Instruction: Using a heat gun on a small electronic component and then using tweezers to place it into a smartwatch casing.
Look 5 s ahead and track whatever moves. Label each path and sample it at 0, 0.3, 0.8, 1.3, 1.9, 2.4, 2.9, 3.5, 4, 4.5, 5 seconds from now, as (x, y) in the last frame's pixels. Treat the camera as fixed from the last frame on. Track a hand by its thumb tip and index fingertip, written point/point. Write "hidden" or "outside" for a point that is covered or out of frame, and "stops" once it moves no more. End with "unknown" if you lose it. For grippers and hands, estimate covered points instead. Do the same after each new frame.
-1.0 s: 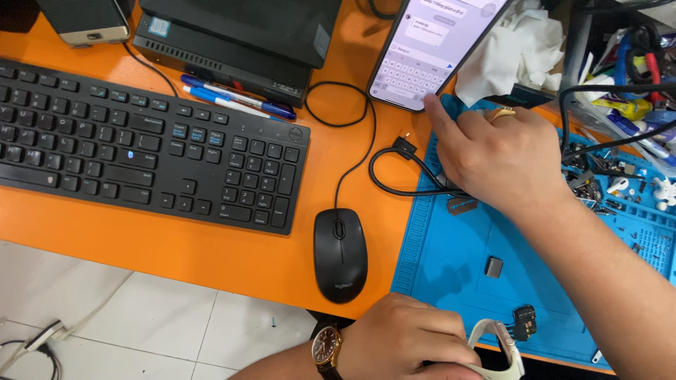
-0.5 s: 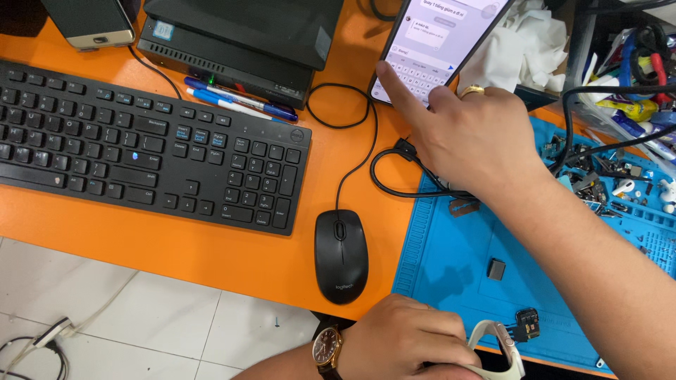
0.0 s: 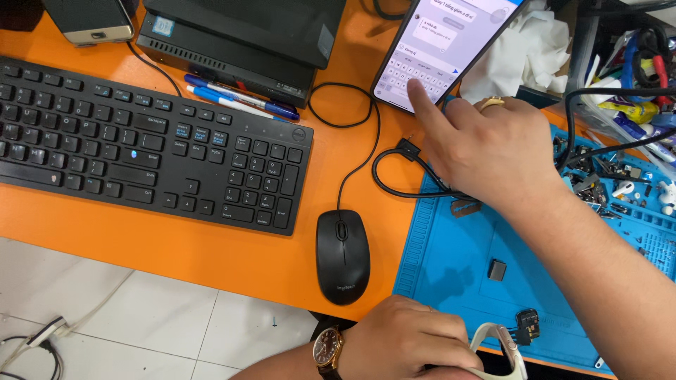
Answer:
black smartphone: (438, 49) (438, 49) (438, 49) (438, 49) (438, 49) (438, 49) (438, 49) (438, 49) (438, 49) (419, 53) hidden
opened smartwatch with white band: (506, 347) (505, 346) (506, 347) (505, 346) (506, 347) (505, 346) (505, 346) (506, 348) (506, 353) (504, 348) (454, 330)
left hand: outside/(482, 372) (470, 378)/(480, 372) (471, 378)/(481, 372) (470, 378)/(480, 371) outside/(482, 372) (470, 377)/(479, 373) outside/(480, 372) (472, 377)/(480, 374) outside/(479, 378) outside/(481, 377) (440, 353)/(428, 345)
right hand: (416, 127)/(416, 90) (436, 113)/(408, 73) (462, 124)/(443, 87) (430, 132)/(416, 100) (416, 132)/(411, 88) (463, 114)/(450, 78) (465, 91)/(465, 47) (484, 85)/(490, 27) (445, 77)/(441, 67) (453, 83)/(460, 48) outside

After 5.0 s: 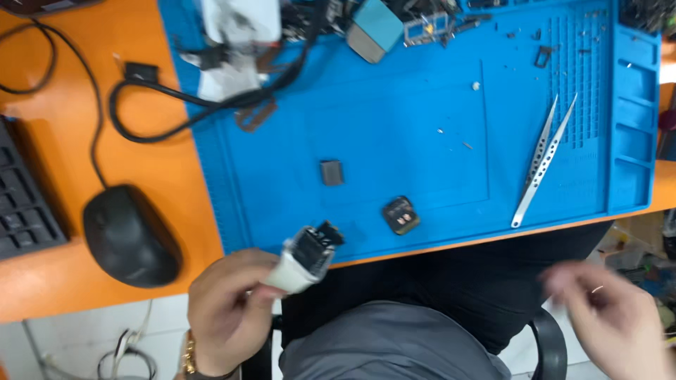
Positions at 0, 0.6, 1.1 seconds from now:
opened smartwatch with white band: (308, 256) (409, 317) (416, 317)
left hand: (279, 294)/(283, 284) (392, 344)/(379, 326) (418, 334)/(399, 270)
right hand: (554, 292)/(546, 286) (550, 265)/(586, 235) (461, 327)/(424, 297)

